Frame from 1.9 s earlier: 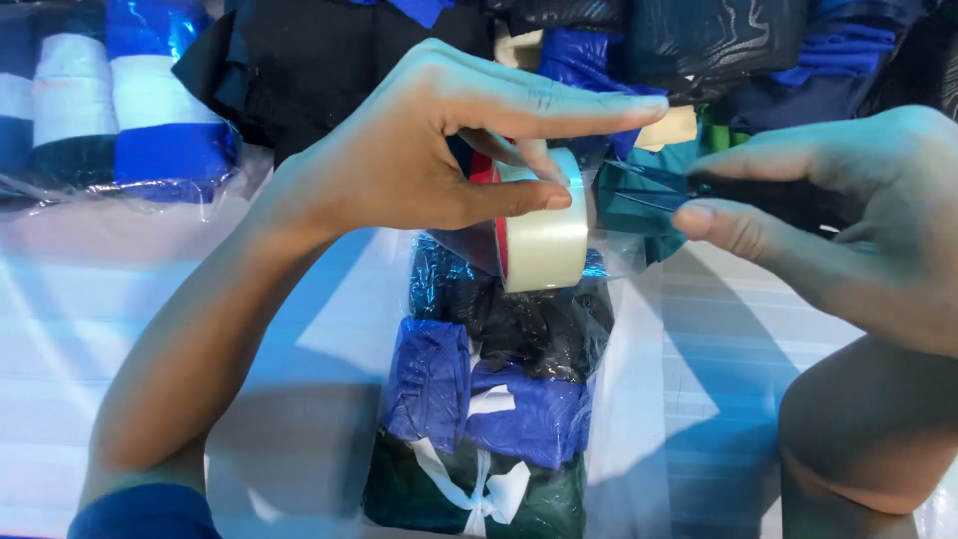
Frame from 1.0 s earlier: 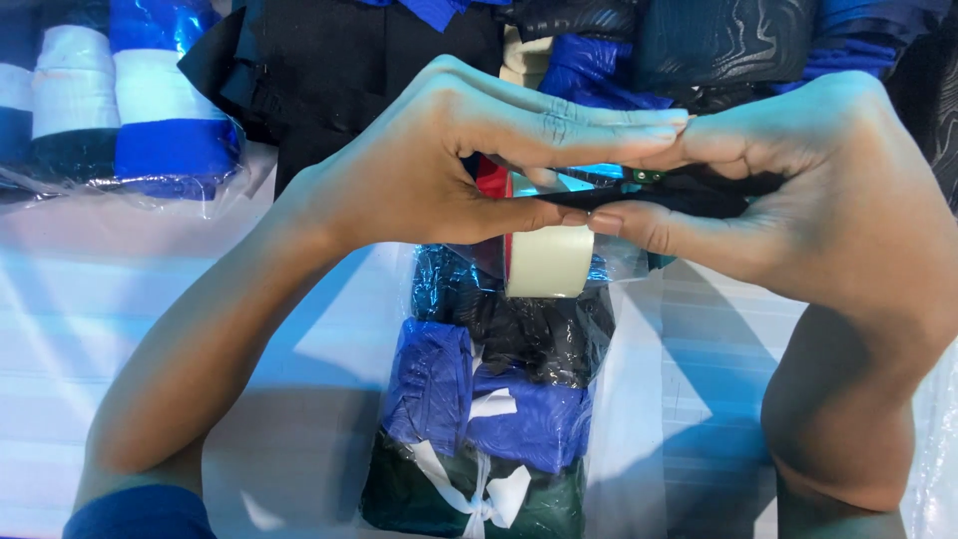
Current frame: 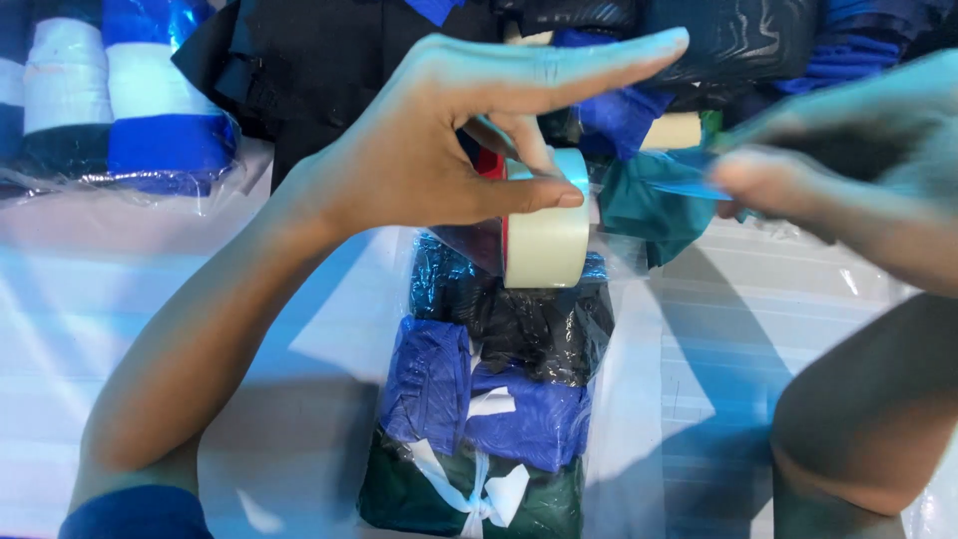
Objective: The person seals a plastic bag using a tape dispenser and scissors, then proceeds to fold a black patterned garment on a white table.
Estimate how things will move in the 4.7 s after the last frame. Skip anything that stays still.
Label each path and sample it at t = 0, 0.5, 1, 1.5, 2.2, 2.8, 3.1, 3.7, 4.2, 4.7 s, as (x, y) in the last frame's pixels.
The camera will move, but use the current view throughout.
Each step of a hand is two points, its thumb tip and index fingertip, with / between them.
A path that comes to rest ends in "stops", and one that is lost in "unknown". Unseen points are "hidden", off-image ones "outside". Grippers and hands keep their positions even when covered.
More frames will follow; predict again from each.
roll of clear packing tape: (543, 220) (548, 220) (551, 229) (556, 219) (560, 216) (556, 213) (550, 215) (549, 218) (552, 215) (557, 196)
black and red thread snips: (756, 168) (705, 244) stops
left hand: (583, 201)/(642, 73) (593, 201)/(649, 79) (590, 214)/(629, 195) (591, 187)/(617, 156) (588, 185)/(631, 135) (590, 191)/(629, 129) (587, 183)/(617, 143) (591, 197)/(628, 144) (594, 202)/(618, 39) (596, 250)/(593, 75)
right hand: (701, 168)/(708, 177) (598, 137)/(616, 122) (695, 94)/(724, 98) (846, 203)/(829, 202) (795, 213)/(796, 205) (824, 213)/(819, 219) (827, 212)/(831, 275) (739, 230)/(762, 204) (608, 238)/(616, 146) (606, 145)/(608, 151)

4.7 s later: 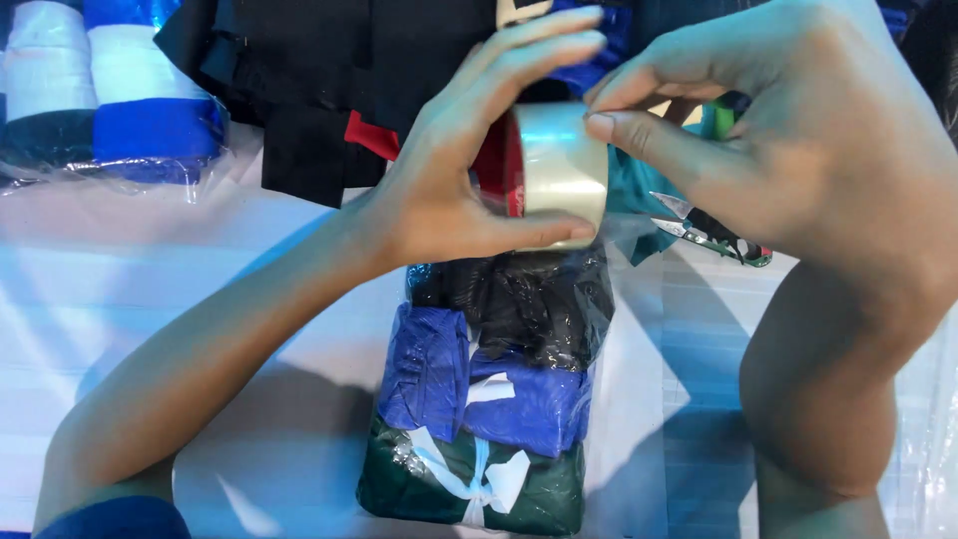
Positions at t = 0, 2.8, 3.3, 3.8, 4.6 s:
roll of clear packing tape: (555, 174) (561, 208) (564, 198) (553, 190) (548, 189)
black and red thread snips: (711, 232) (711, 232) (711, 232) (711, 232) (731, 211)
left hand: (596, 230)/(593, 44) (600, 246)/(644, 193) (596, 238)/(640, 153) (585, 212)/(621, 127) (576, 205)/(619, 119)

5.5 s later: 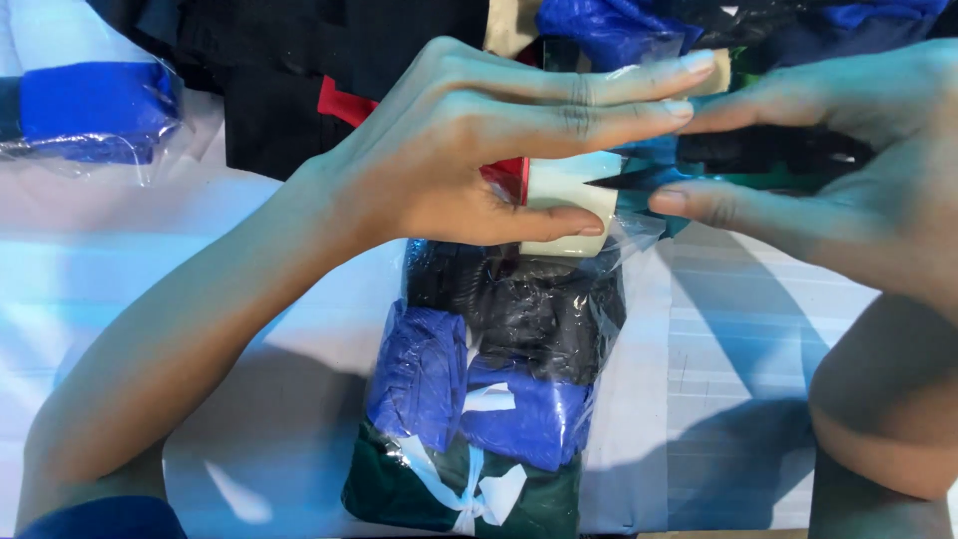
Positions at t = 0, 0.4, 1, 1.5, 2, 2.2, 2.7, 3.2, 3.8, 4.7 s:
black and red thread snips: (726, 156) (678, 159) (680, 155) (700, 155) (788, 142) (785, 143) (785, 113) (661, 149) (664, 141) (673, 178)
left hand: (616, 216)/(678, 125) (614, 216)/(670, 125) (619, 218)/(677, 118) (616, 221)/(670, 110) (620, 217)/(670, 84) (601, 154)/(670, 62) (555, 148)/(646, 43) (532, 142)/(640, 4) (521, 158)/(637, 12) (535, 157)/(634, 20)
right hand: (651, 196)/(680, 120) (615, 192)/(706, 180) (617, 182)/(636, 141) (629, 189)/(638, 121) (707, 189)/(731, 128) (720, 187)/(744, 138) (773, 114)/(763, 96) (629, 184)/(636, 124) (645, 189)/(645, 126) (661, 212)/(648, 157)

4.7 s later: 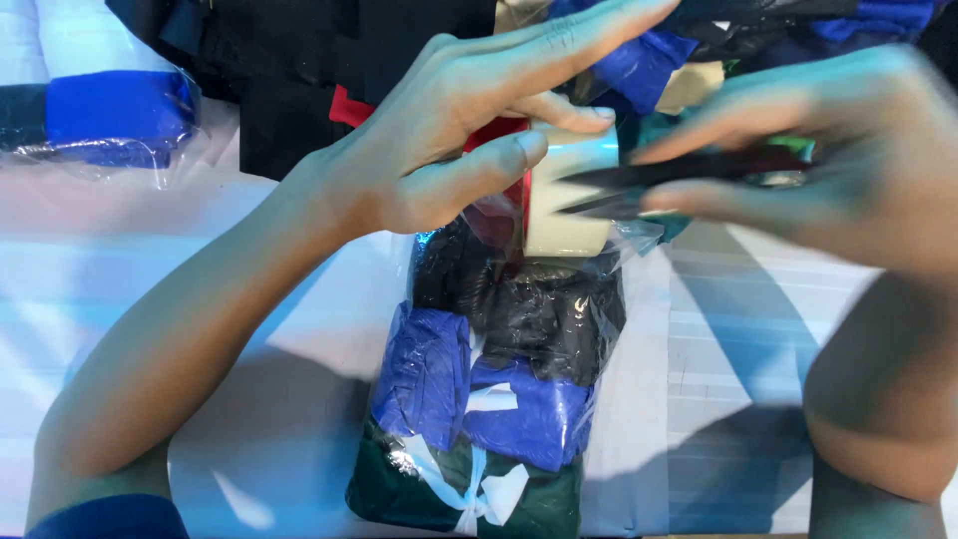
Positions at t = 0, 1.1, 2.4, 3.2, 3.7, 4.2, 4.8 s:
roll of clear packing tape: (569, 186) (863, 219) (827, 212) stops
black and red thread snips: (674, 178) (679, 254) stops
clear plastic bag of folded garments: (489, 376) (500, 415) (488, 417) (489, 404) stops
left hand: (543, 156)/(637, 28) (459, 257)/(491, 202) (435, 313)/(420, 286) (408, 334)/(418, 394) (441, 395)/(475, 409) (464, 412)/(475, 339) (487, 392)/(479, 359)
right hand: (662, 212)/(650, 159) (800, 299)/(898, 124) (585, 312)/(595, 297) (625, 298)/(632, 296) (572, 480)/(554, 292) (539, 466)/(522, 325) (493, 335)/(488, 312)

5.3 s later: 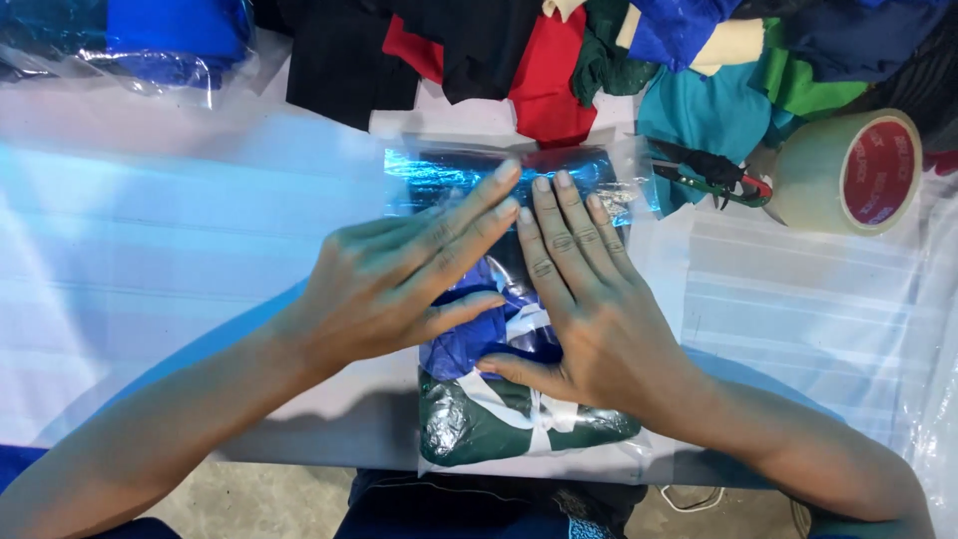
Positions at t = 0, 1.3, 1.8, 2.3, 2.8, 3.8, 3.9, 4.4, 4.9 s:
left hand: (512, 294)/(513, 212) (522, 308)/(566, 316) (528, 341)/(515, 282) (534, 375)/(511, 281) (539, 385)/(512, 286) (543, 391)/(490, 306) (541, 389)/(495, 300) (541, 402)/(525, 292) (540, 407)/(525, 298)
right hand: (473, 367)/(518, 215) (540, 173)/(544, 178) (570, 175)/(556, 152) (567, 240)/(554, 194) (558, 252)/(555, 206) (553, 263)/(534, 242) (552, 275)/(538, 243) (595, 364)/(566, 242) (549, 403)/(532, 298)

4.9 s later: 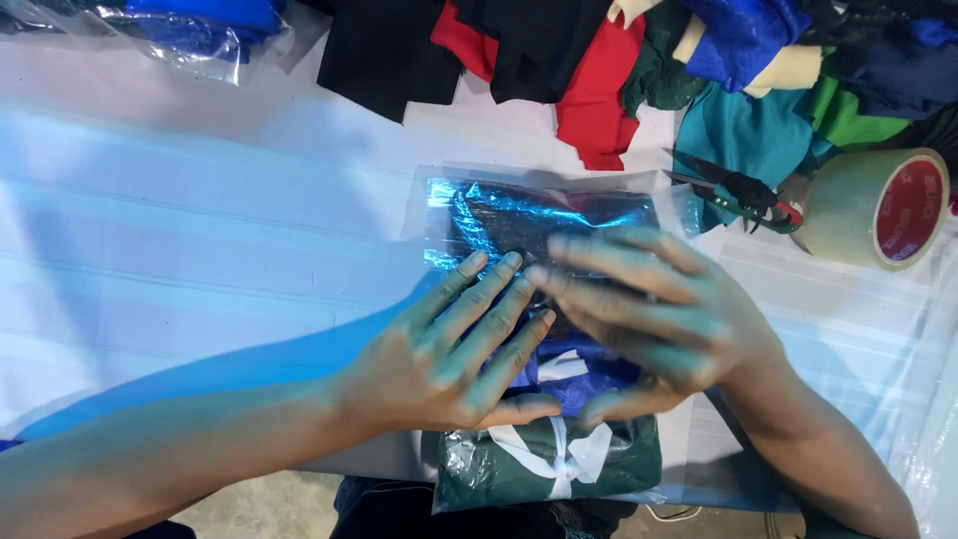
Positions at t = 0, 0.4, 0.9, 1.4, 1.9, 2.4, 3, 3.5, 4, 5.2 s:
clear plastic bag of folded garments: (548, 340) (549, 338) (552, 338) (546, 334) (548, 337) (538, 331) (501, 313) (569, 144) (554, 135) (559, 143)
left hand: (559, 426)/(556, 315) (564, 426)/(545, 318) (555, 442)/(529, 351) (477, 252)/(474, 156) (468, 254)/(468, 136) (461, 238)/(475, 170) (344, 100)/(399, 84) (422, 195)/outside (435, 214)/(435, 92) (434, 195)/(435, 90)
right hand: (576, 426)/(564, 316) (601, 383)/(594, 307) (684, 403)/(615, 319) (643, 213)/(636, 171) (534, 350)/(582, 221) (515, 477)/(518, 346) (571, 478)/(536, 357) (678, 212)/(667, 129) (679, 183)/(689, 170) (726, 171)/(682, 115)

